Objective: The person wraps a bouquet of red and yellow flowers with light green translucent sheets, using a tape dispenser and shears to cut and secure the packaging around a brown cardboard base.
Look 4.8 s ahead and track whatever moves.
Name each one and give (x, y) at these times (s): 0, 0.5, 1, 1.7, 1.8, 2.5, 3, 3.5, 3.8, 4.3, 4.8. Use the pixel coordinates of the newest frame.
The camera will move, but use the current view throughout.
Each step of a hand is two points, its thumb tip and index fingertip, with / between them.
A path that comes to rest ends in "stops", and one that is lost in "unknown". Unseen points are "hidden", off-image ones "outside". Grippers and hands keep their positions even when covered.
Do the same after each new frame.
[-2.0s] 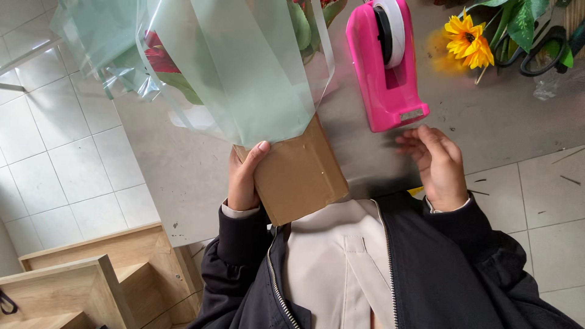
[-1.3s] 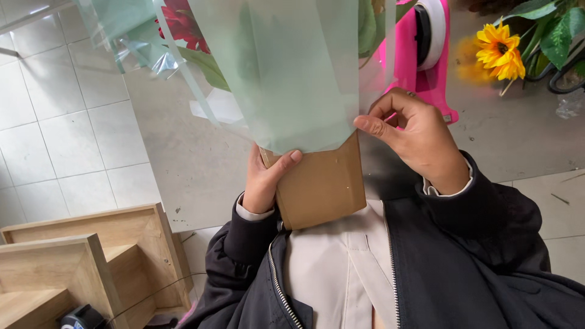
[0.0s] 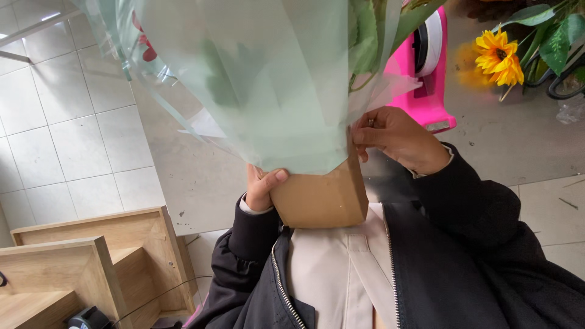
red and yellow bouquet with cardboard base: (292, 119) (256, 99) (284, 113) (274, 108) (275, 104) (310, 121) (306, 128) (299, 113) (308, 109) stops
left hand: (292, 174)/(283, 137) (263, 188)/(253, 164) (270, 182)/(268, 155) (276, 167)/(264, 142) (278, 166)/(265, 141) (320, 168)/(293, 146) (324, 190)/(297, 176) (321, 181)/(302, 153) (318, 177)/(303, 148) (318, 176)/(304, 159) (316, 184)/(307, 153)
right hand: (351, 141)/(354, 144) (534, 41)/outside outside (440, 116)/(445, 128) (444, 130)/(445, 145) (373, 186)/(369, 177) (280, 193)/(291, 191) (278, 191)/(252, 164) (316, 195)/(294, 167) (315, 206)/(287, 164) (307, 222)/(278, 179)

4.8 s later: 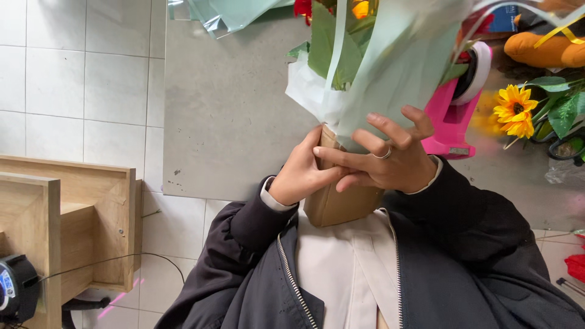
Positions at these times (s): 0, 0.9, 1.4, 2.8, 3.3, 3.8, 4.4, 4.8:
red and yellow bouquet with cardboard base: (370, 96) (302, 100) (277, 124) (253, 138) (288, 157) (292, 149) (309, 155) (313, 161)
left hand: (350, 169)/(344, 139) (298, 173)/(287, 139) (269, 189)/(251, 153) (179, 133)/(188, 148) (204, 178)/(228, 166) (215, 173)/(229, 157) (233, 175)/(246, 158) (240, 182)/(253, 164)
right hand: (337, 201)/(319, 152) (301, 179)/(287, 164) (331, 210)/(326, 216) (475, 132)/(481, 139) (470, 143)/(466, 153) (469, 161)/(465, 171) (473, 178)/(464, 172) (373, 218)/(356, 195)

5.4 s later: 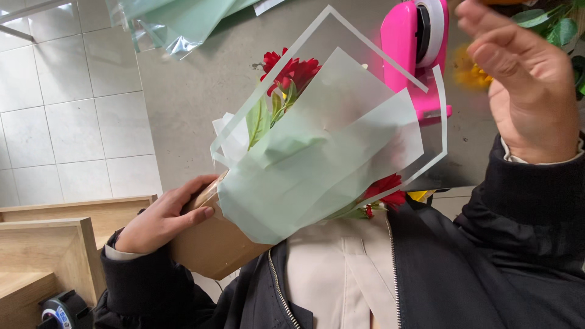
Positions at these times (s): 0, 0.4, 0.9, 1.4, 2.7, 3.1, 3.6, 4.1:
red and yellow bouquet with cardboard base: (288, 169) (291, 163) (291, 160) (289, 160) (228, 95) (247, 113) (267, 134) (283, 144)
left hand: (213, 212)/(227, 186) (217, 211)/(232, 184) (215, 207)/(230, 181) (216, 207)/(231, 179) (236, 165)/(223, 157) (242, 175)/(186, 143) (255, 183)/(236, 175) (275, 188)/(257, 174)
right hand: (481, 54)/(476, 52) (419, 96)/(418, 100) (405, 89)/(405, 85) (401, 89)/(404, 79) (451, 80)/(457, 50) (472, 88)/(489, 67) (451, 111)/(463, 103) (328, 187)/(330, 192)

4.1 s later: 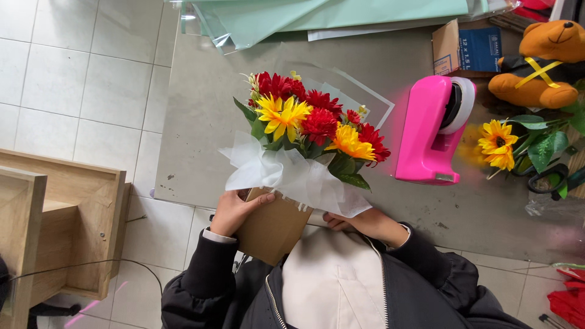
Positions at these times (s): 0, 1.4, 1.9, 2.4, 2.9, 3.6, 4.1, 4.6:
red and yellow bouquet with cardboard base: (297, 163) (315, 146) (325, 158) (324, 156) (319, 156) (313, 159) (400, 59) outside
left hand: (279, 202)/(261, 182) (224, 173)/(224, 168) (220, 111)/(175, 85) (215, 104)/(174, 82) (201, 98)/(176, 81) (199, 99)/(183, 82) stops
right hand: (329, 216)/(326, 220) (346, 216)/(363, 168) (314, 229)/(359, 171) (311, 228)/(354, 170) (331, 193)/(378, 158) (318, 185)/(335, 164) (441, 84)/(451, 96) outside

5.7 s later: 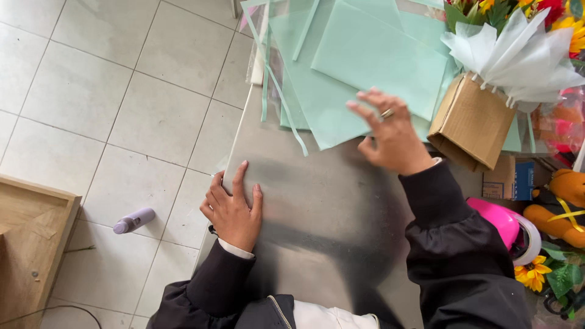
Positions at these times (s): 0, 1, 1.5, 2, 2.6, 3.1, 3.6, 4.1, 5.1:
light green translucent wrapping sheet: (334, 96) (348, 215) (343, 227) (331, 231) (326, 218) (328, 224) (336, 235) (337, 228) (307, 228)
folded light green wrapping sheet: (379, 57) (379, 57) (379, 57) (379, 57) (379, 57) (379, 57) (379, 57) (383, 19) (327, 147)
left hand: (256, 189)/(244, 167) (259, 212)/(246, 173) (320, 247)/(325, 216) (321, 247)/(326, 215) (383, 241)/(383, 211) (380, 240)/(380, 210) (389, 261)/(391, 231) (381, 247)/(377, 226) (336, 202)/(330, 177)
right hand: (371, 137)/(354, 103) (412, 256)/(408, 249) (403, 272)/(413, 258) (354, 275)/(364, 262) (352, 278)/(364, 265) (355, 291)/(370, 273) (424, 252)/(433, 232) (404, 98)/(417, 66) (491, 137)/(543, 136)

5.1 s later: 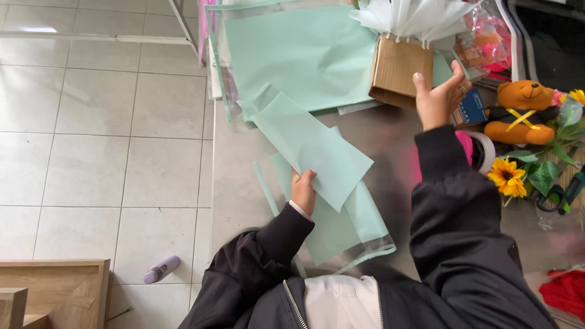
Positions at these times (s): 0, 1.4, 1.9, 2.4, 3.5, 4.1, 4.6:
red and yellow bouquet with cardboard base: (409, 37) (402, 66) (374, 143) (363, 159) (369, 158) (378, 93) (378, 93)
light green translucent wrapping sheet: (334, 219) (334, 219) (334, 219) (334, 219) (334, 219) (334, 219) (305, 202)
folded light green wrapping sheet: (309, 148) (309, 153) (301, 150) (294, 151) (292, 151) (302, 150) (171, 160)
left hand: (316, 178)/(306, 161) (321, 172)/(315, 165) (324, 174)/(310, 165) (328, 181)/(312, 172) (332, 185)/(315, 177) (321, 185)/(310, 171) (220, 188)/(193, 181)
right hand: (411, 80)/(447, 65) (408, 78)/(413, 85) (396, 212)/(403, 194) (389, 223)/(393, 207) (394, 225)/(404, 206) (403, 160)/(409, 161) (336, 207)/(348, 201)

